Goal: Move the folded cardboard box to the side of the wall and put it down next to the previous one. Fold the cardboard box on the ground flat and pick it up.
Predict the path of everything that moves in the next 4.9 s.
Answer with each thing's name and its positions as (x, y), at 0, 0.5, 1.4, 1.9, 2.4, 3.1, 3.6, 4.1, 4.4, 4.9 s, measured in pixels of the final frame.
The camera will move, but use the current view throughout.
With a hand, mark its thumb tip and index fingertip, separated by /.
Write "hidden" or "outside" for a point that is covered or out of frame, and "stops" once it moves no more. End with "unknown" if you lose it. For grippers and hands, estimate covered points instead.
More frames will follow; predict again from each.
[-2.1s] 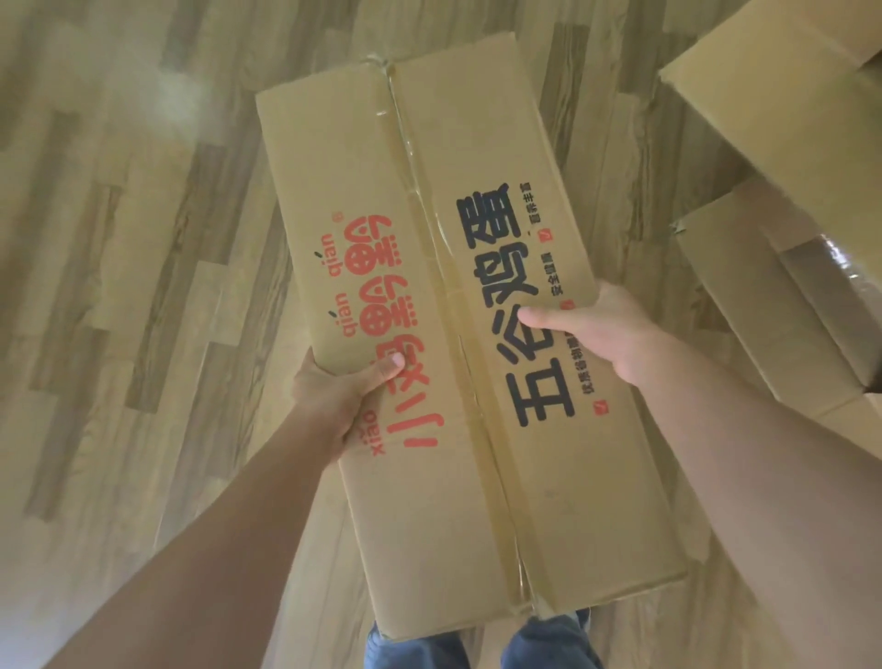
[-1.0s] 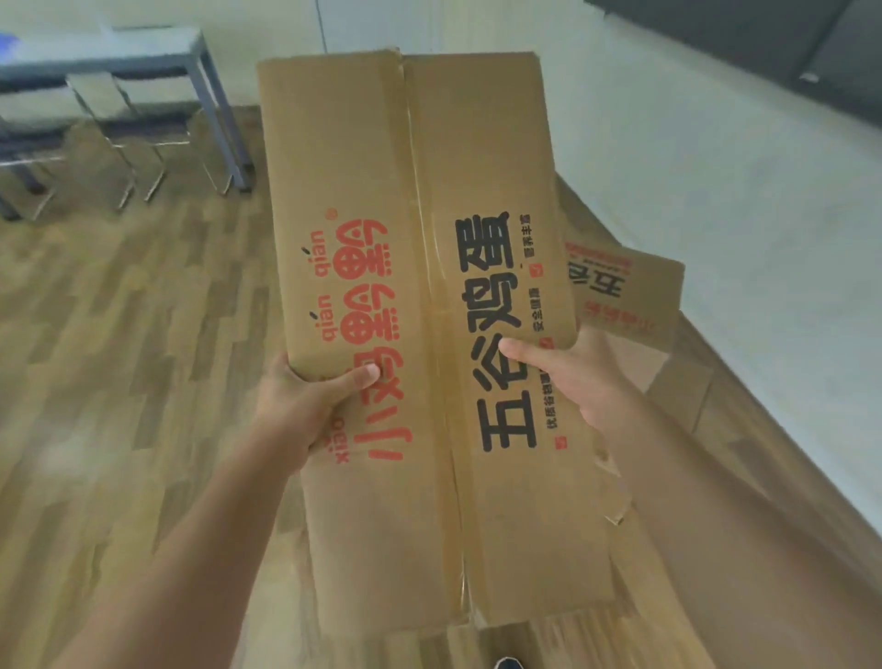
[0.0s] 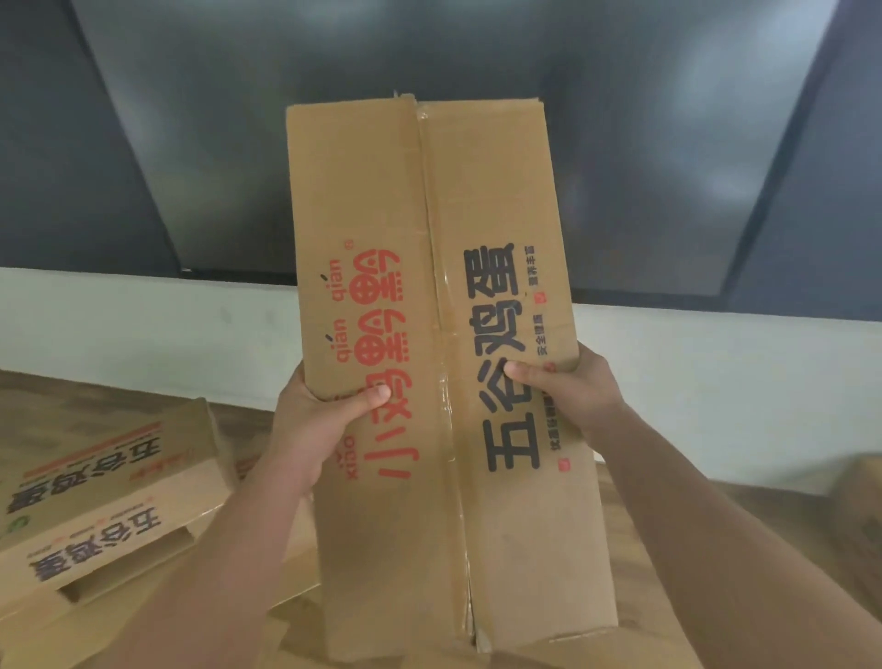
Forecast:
brown cardboard egg box with red and black print: (448, 372) (786, 380) outside outside outside (830, 570) (833, 578) (850, 602) stops
left hand: (393, 391)/(355, 356) (819, 379)/(763, 336) outside outside outside (872, 526)/(838, 519) (868, 534)/(827, 531) (869, 495)/(819, 492) (845, 451)/(793, 451) (767, 418)/(715, 420)
right hand: (508, 361)/(528, 345) outside outside outside outside outside outside outside (865, 443)/(854, 426) (784, 393)/(754, 372)

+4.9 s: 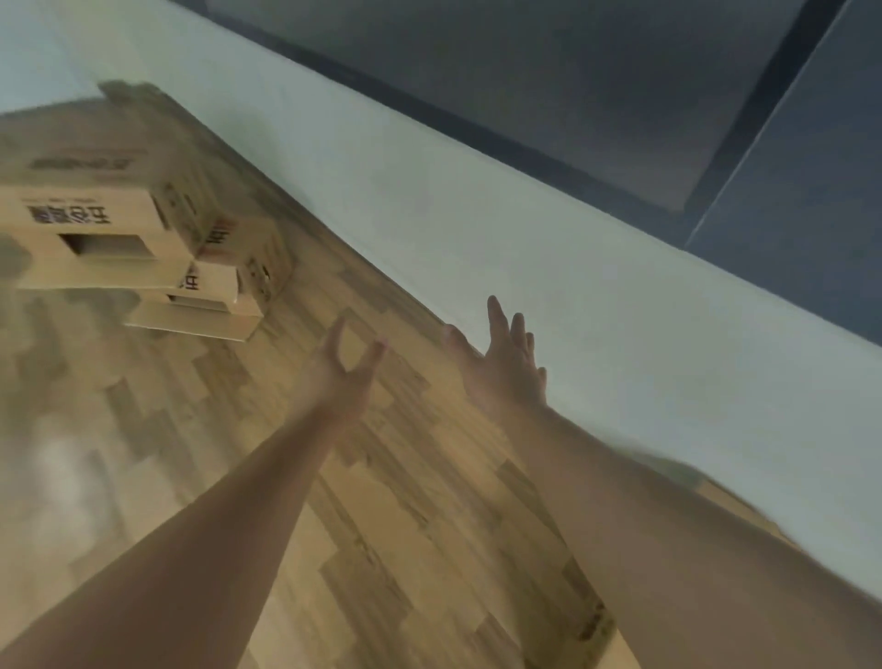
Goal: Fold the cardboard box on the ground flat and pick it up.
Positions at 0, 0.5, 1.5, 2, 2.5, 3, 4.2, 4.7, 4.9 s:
brown cardboard egg box with red and black print: (103, 214) (103, 214) (103, 214) (103, 214) (103, 214) (104, 207) (149, 208) (135, 192) (144, 201)
left hand: (382, 335)/(338, 308) (17, 199)/outside outside (1, 87)/outside (76, 161)/(75, 183) (93, 189)/(108, 217) (158, 158)/(138, 155) (118, 116)/(99, 107) (115, 139)/(95, 137)
right hand: (448, 323)/(494, 294) (100, 184)/(187, 174) outside/(44, 93) (61, 89)/(94, 95) (136, 150)/(161, 171) (152, 156)/(173, 189) (207, 201)/(210, 203) (141, 156)/(159, 155) (141, 163)/(158, 156)

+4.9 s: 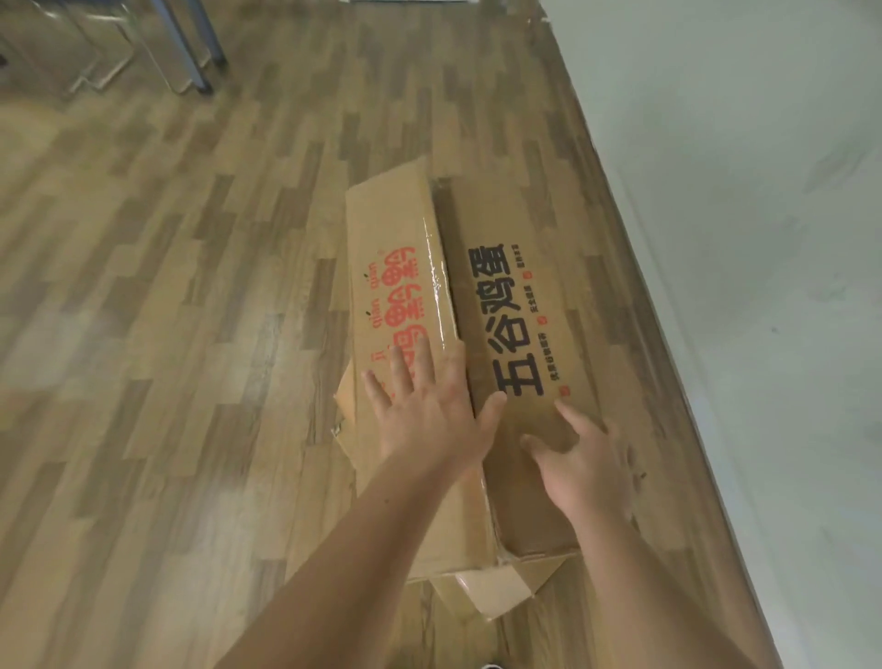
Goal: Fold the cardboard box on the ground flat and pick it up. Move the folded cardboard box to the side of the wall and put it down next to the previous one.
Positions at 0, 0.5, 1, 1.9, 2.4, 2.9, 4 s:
brown cardboard egg box with red and black print: (462, 361) (468, 367) (469, 382) (749, 215) hidden hidden hidden
left hand: (502, 387)/(458, 333) (444, 381)/(360, 337) (425, 378)/(405, 375) (783, 161)/(579, 150) unknown
right hand: (518, 433)/(558, 398) (515, 357)/(585, 336) (507, 348)/(557, 342) outside unknown

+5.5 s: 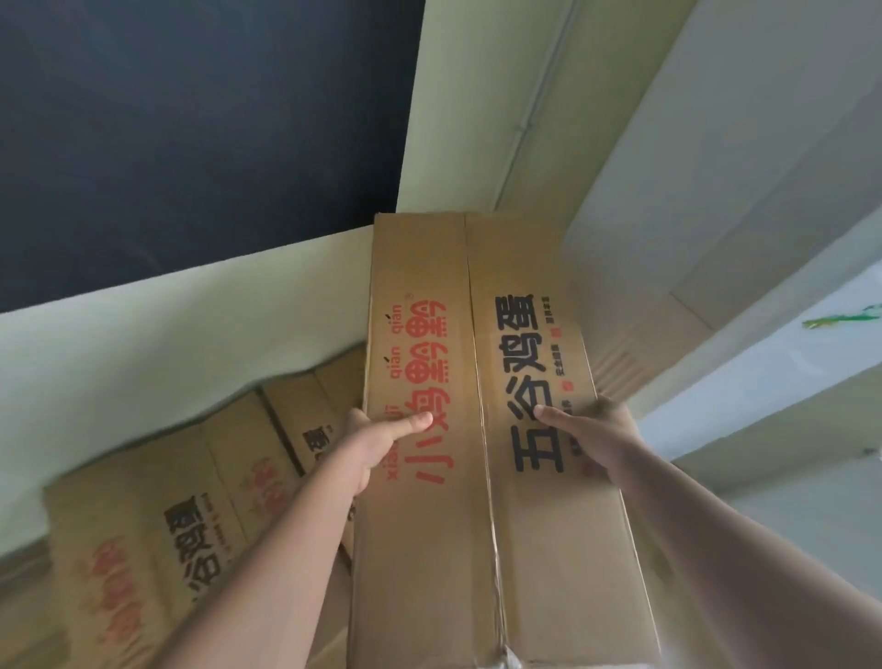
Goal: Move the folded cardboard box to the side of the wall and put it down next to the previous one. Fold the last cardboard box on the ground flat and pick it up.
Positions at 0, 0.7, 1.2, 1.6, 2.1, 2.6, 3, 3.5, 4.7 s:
brown cardboard egg box with red and black print: (482, 428) (451, 365) (439, 373) (445, 369) (479, 363) (479, 363) hidden hidden hidden
left hand: (439, 410)/(391, 413) (426, 375)/(402, 379) (425, 392)/(396, 393) (424, 383)/(398, 390) (372, 374)/(325, 392) unknown
right hand: (528, 412)/(553, 408) (472, 353)/(479, 345) (469, 368)/(474, 354) (465, 359)/(477, 341) (398, 321)/(396, 300) unknown

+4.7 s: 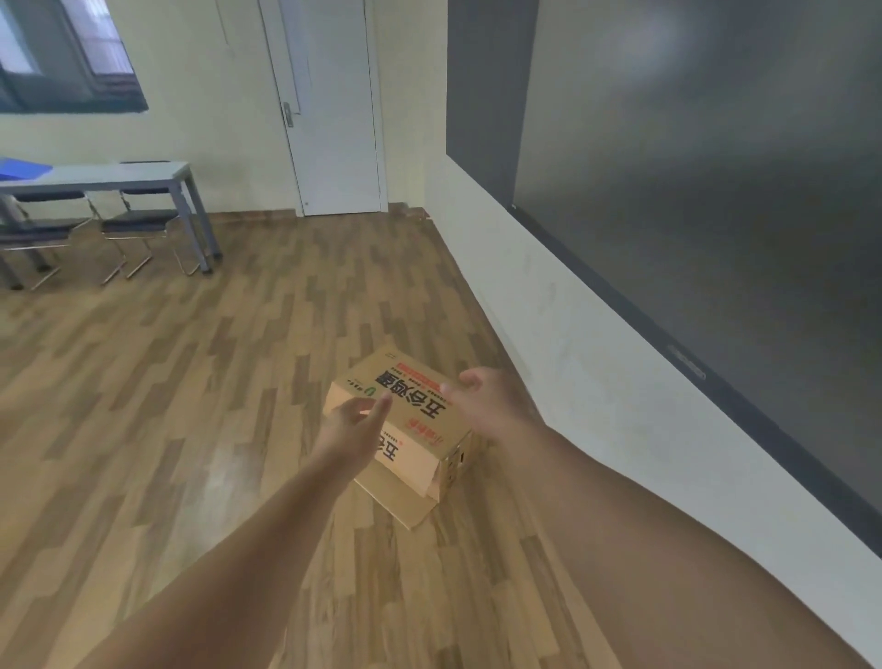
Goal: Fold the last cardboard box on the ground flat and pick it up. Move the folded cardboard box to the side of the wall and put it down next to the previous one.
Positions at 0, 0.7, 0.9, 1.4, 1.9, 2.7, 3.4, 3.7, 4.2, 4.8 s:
brown cardboard egg box with red and black print: (407, 428) (407, 428) (407, 428) (407, 428) (416, 422) (393, 396) (394, 421) (398, 424) (406, 438) (421, 468)
left hand: (387, 389)/(381, 403) (377, 330)/(376, 347) (384, 341)/(383, 358) (400, 410)/(399, 418) (405, 422)/(396, 422) (405, 369)/(391, 363) (427, 425)/(421, 418) (404, 395)/(394, 384) (410, 423)/(381, 411) (406, 430)/(375, 435)
right hand: (443, 382)/(458, 375) (419, 326)/(426, 334) (427, 338)/(430, 347) (464, 422)/(460, 437) (463, 455)/(450, 457) (439, 419)/(425, 433) (434, 418)/(444, 430) (421, 404)/(440, 407) (426, 419)/(437, 424) (433, 433)/(450, 432)

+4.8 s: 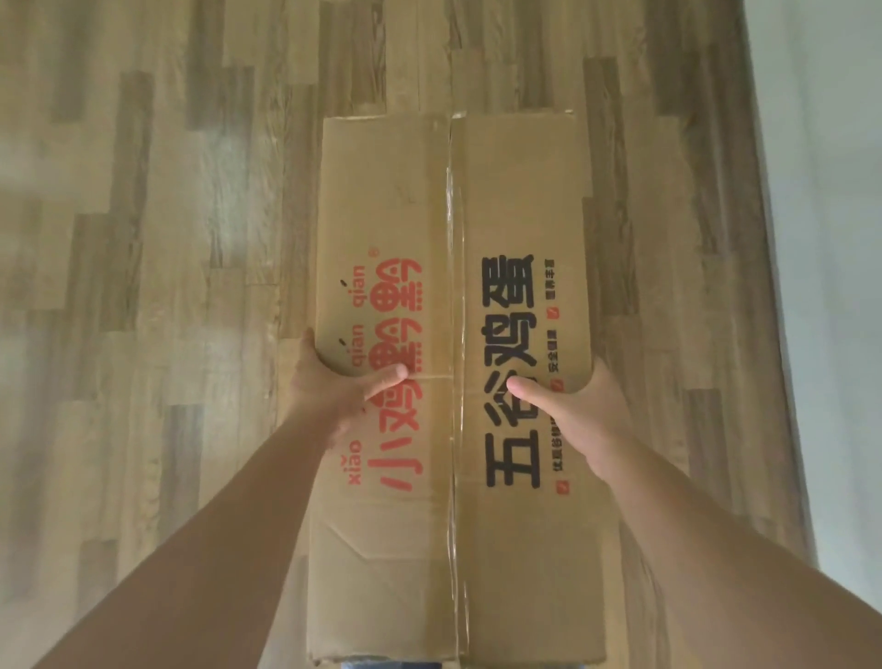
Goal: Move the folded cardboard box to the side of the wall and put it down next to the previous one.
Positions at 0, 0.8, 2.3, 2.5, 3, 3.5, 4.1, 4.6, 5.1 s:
left hand: (418, 374)/(330, 332) (523, 163)/(288, 90) unknown
right hand: (506, 383)/(555, 357) (865, 278)/outside unknown

